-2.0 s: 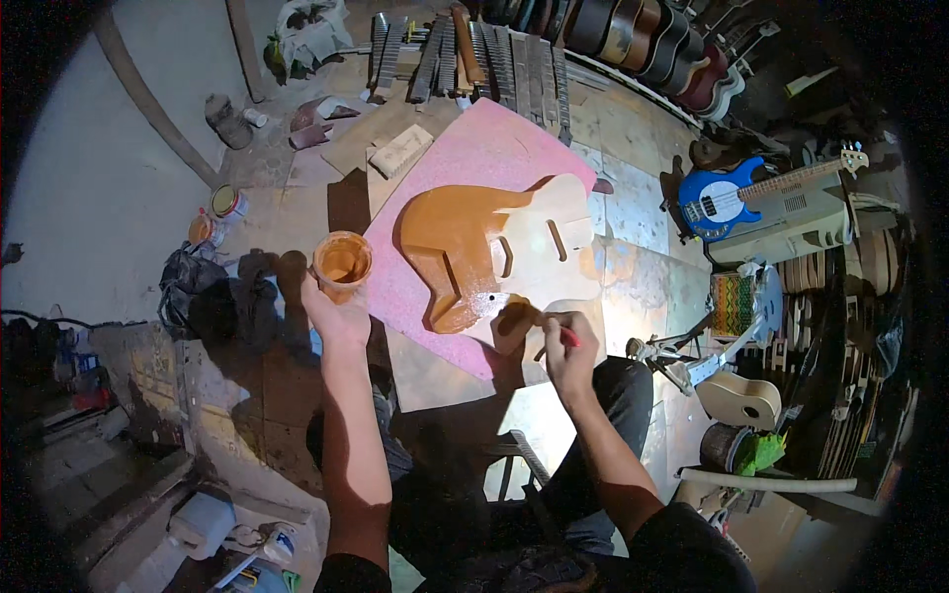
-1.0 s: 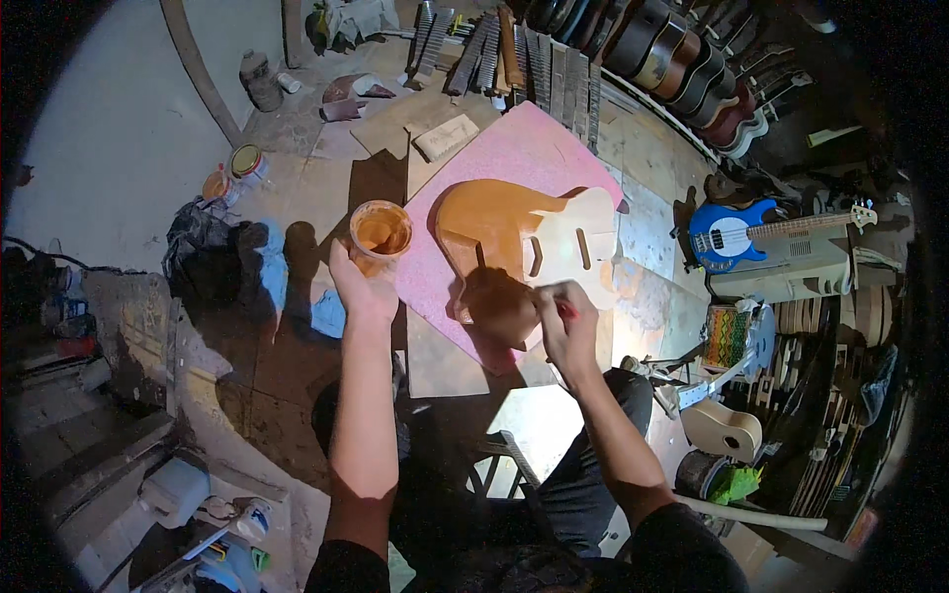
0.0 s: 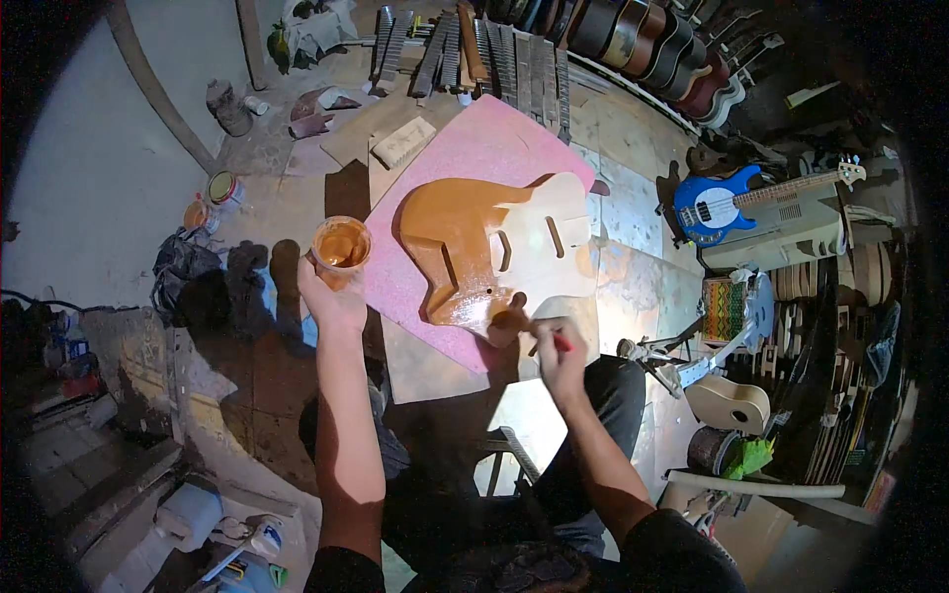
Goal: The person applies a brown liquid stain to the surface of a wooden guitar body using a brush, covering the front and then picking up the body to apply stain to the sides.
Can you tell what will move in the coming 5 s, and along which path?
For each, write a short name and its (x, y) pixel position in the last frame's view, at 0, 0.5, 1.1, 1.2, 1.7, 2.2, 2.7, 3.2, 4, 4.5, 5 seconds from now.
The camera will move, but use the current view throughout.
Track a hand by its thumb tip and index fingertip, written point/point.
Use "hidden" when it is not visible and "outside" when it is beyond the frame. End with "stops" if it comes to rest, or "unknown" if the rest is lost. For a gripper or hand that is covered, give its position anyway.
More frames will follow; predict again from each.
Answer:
clear plastic cup of brown stain: (341, 248) (336, 248) (339, 247) (338, 247) (333, 247) (334, 245) (336, 244) (339, 245) (359, 259) (458, 412) (498, 433)
red-handled paintbrush: (540, 331) (540, 327) (490, 353) (514, 354) (544, 375) (525, 362) (558, 337) (561, 326) (570, 394) (585, 492) (565, 491)
left hand: (304, 253)/(316, 236) (300, 252)/(315, 238) (306, 250)/(317, 234) (305, 250)/(316, 234) (298, 249)/(315, 234) (298, 250)/(315, 239) (305, 249)/(316, 236) (310, 248)/(319, 235) (345, 261)/(355, 249) (437, 386)/(460, 386) (483, 405)/(496, 413)
right hand: (534, 329)/(533, 330) (539, 334)/(539, 334) (490, 361)/(493, 356) (511, 363)/(515, 359) (542, 375)/(543, 376) (534, 368)/(534, 369) (558, 342)/(561, 342) (560, 333)/(562, 336) (573, 400)/(576, 402) (581, 503)/(587, 488) (552, 504)/(564, 487)

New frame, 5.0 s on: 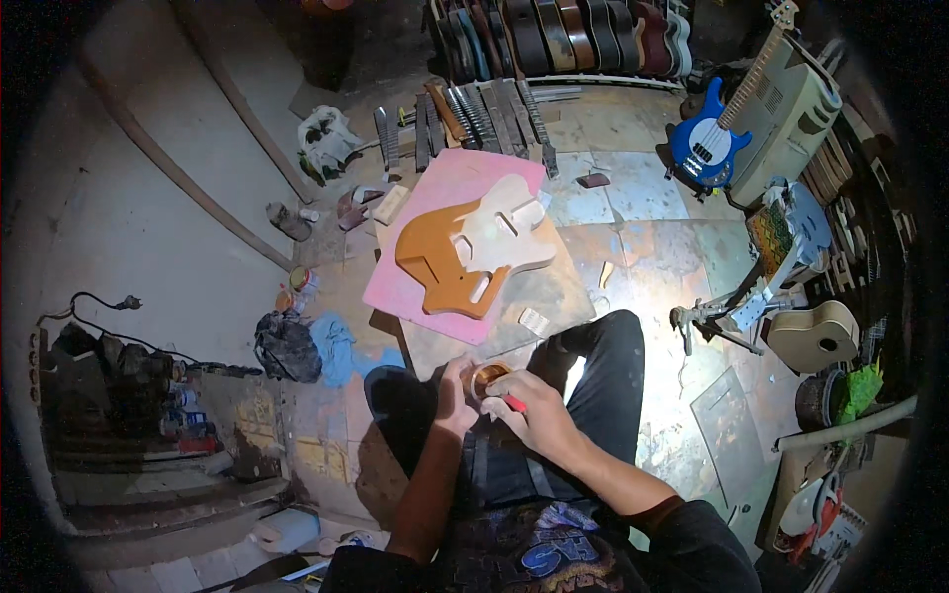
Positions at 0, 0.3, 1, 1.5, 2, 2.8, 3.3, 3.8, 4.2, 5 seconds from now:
clear plastic cup of brown stain: (486, 381) (484, 379) (471, 340) (420, 274) (410, 270) (404, 270) stops
red-handled paintbrush: (501, 394) (505, 387) (525, 327) (505, 274) (531, 263) (545, 258) (570, 266) (564, 235) (548, 236) (554, 232)
left hand: (465, 356)/(480, 363) (460, 353)/(483, 355) (442, 327)/(464, 320) (394, 272)/(407, 263) (381, 266)/(393, 259) stops
right hand: (491, 408)/(498, 390) (499, 397)/(502, 384) (552, 313)/(540, 321) (514, 269)/(514, 273) (530, 265)/(532, 264) (546, 257)/(546, 260) (569, 266)/(569, 268) (570, 234)/(568, 236) (546, 232)/(551, 235) (553, 225)/(558, 235)

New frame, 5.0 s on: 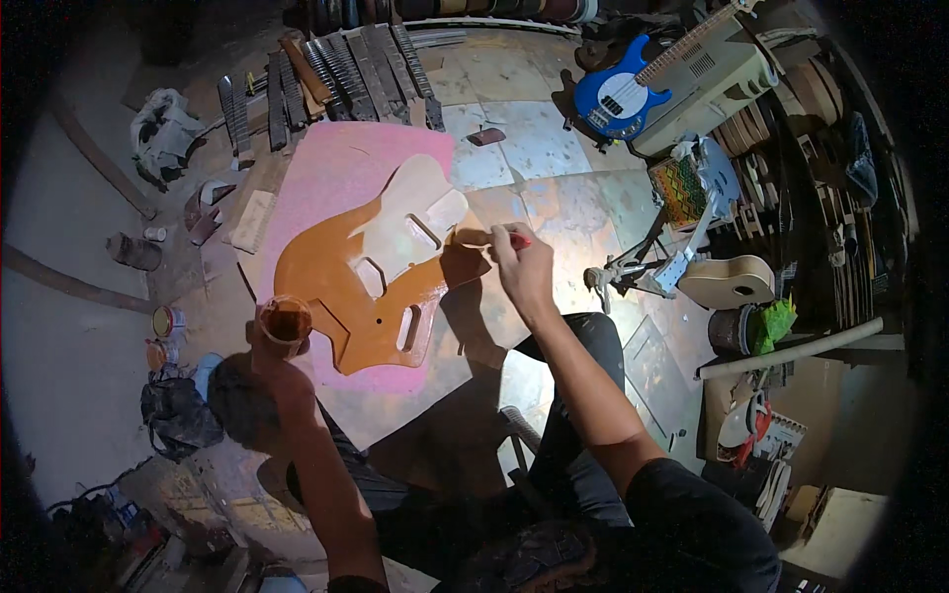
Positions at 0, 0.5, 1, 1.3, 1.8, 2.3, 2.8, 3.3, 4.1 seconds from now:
red-handled paintbrush: (494, 240) (493, 245) (503, 236) (512, 272) (513, 278) (497, 302) (470, 291) (442, 281) (473, 260)
left hand: (261, 329)/(274, 312) (266, 337)/(265, 315) (255, 332)/(267, 313) (257, 336)/(261, 320) (293, 332)/(271, 331) (287, 331)/(269, 325) (261, 331)/(262, 318) (250, 329)/(261, 314) (247, 330)/(261, 313)
right hand: (494, 233)/(497, 242) (497, 232)/(505, 242) (498, 229)/(506, 237) (512, 263)/(516, 266) (510, 285)/(511, 287) (503, 294)/(507, 300) (477, 290)/(480, 291) (451, 281)/(454, 284) (475, 259)/(477, 262)

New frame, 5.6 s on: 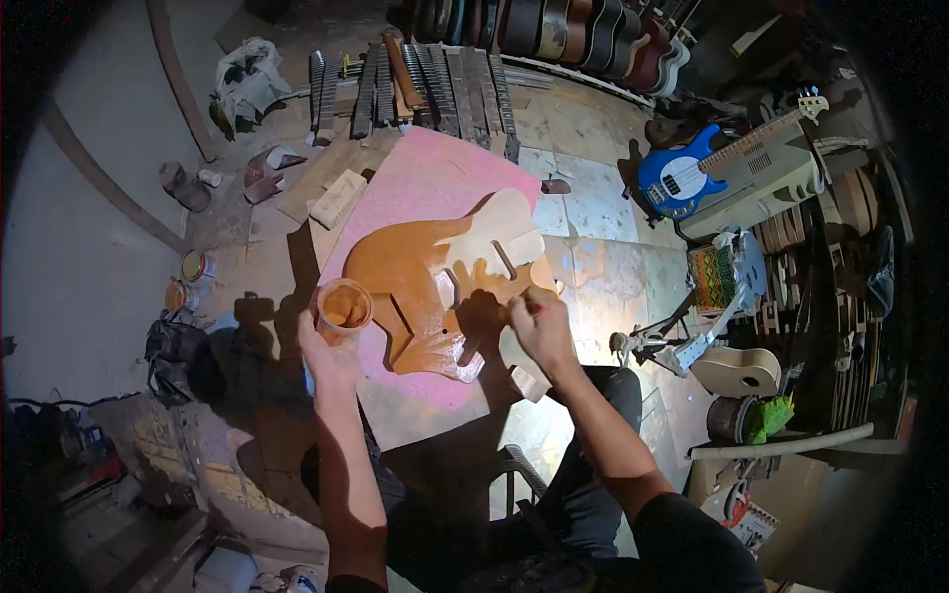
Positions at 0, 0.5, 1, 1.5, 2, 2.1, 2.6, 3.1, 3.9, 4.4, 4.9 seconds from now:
clear plastic cup of brown stain: (344, 308) (345, 307) (338, 308) (344, 313) (334, 326) (343, 328) (367, 341) (376, 317) (364, 315) (364, 319) (361, 322)
red-handled paintbrush: (515, 302) (476, 329) (463, 353) (443, 364) (464, 375) (467, 379) (396, 362) (439, 326) (455, 284) (480, 256) (516, 220)
left hand: (307, 306)/(319, 290) (305, 307)/(318, 291) (300, 311)/(314, 294) (306, 307)/(324, 288) (303, 313)/(325, 297) (315, 312)/(333, 303) (330, 304)/(348, 309) (332, 298)/(345, 300) (325, 304)/(336, 297) stops
right hand: (508, 295)/(521, 309) (475, 331)/(484, 337) (457, 351)/(465, 351) (443, 368)/(451, 367) (478, 377)/(478, 375) (482, 385)/(480, 381) (388, 369)/(394, 355) (472, 313)/(455, 319) (465, 281)/(466, 275) (484, 257)/(484, 255) (521, 217)/(521, 220)

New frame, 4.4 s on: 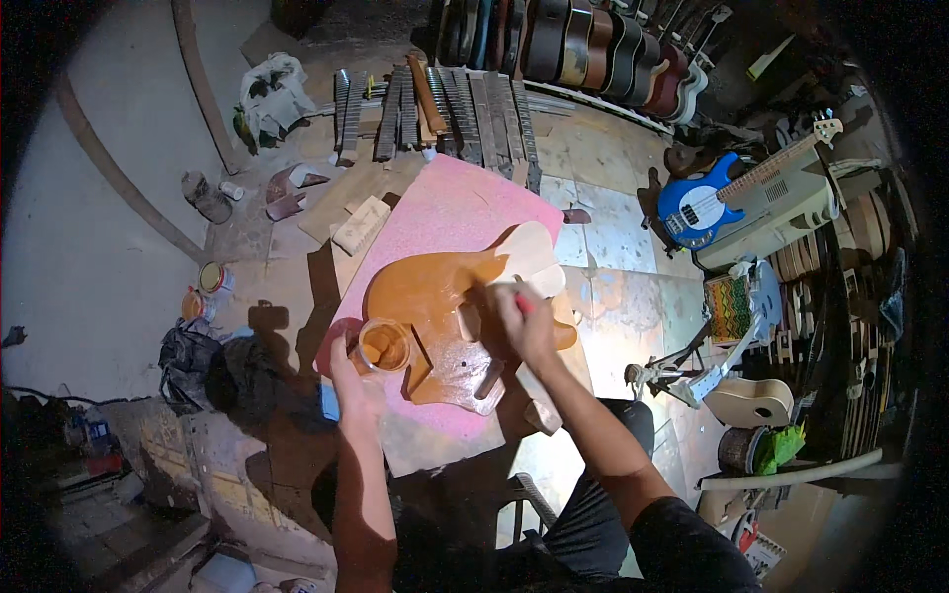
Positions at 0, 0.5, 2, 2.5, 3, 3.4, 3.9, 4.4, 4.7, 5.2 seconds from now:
red-handled paintbrush: (501, 291) (538, 255) (572, 264) (547, 279) (550, 281) (527, 310) (535, 298) (535, 273) (549, 303) (568, 269)
right hand: (505, 292)/(505, 289) (543, 253)/(542, 255) (572, 256)/(579, 265) (557, 266)/(562, 277) (552, 268)/(555, 280) (527, 300)/(540, 309) (528, 292)/(538, 300) (537, 276)/(542, 284) (547, 296)/(556, 304) (578, 264)/(579, 279)

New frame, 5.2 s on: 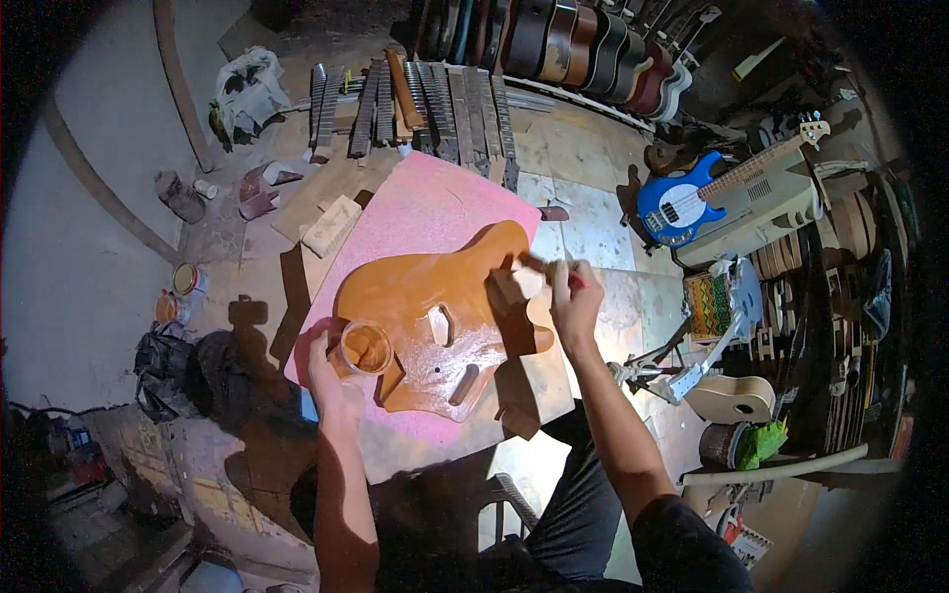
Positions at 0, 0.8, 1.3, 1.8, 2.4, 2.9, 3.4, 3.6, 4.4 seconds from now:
red-handled paintbrush: (550, 270) (561, 262) (549, 271) (537, 266) (530, 297) (544, 306) (538, 306) (561, 329) (495, 315)
right hand: (561, 266)/(562, 280) (569, 253)/(565, 271) (557, 261)/(560, 276) (543, 257)/(548, 271) (533, 285)/(543, 291) (546, 291)/(555, 300) (548, 299)/(557, 310) (568, 325)/(571, 332) (491, 312)/(498, 319)

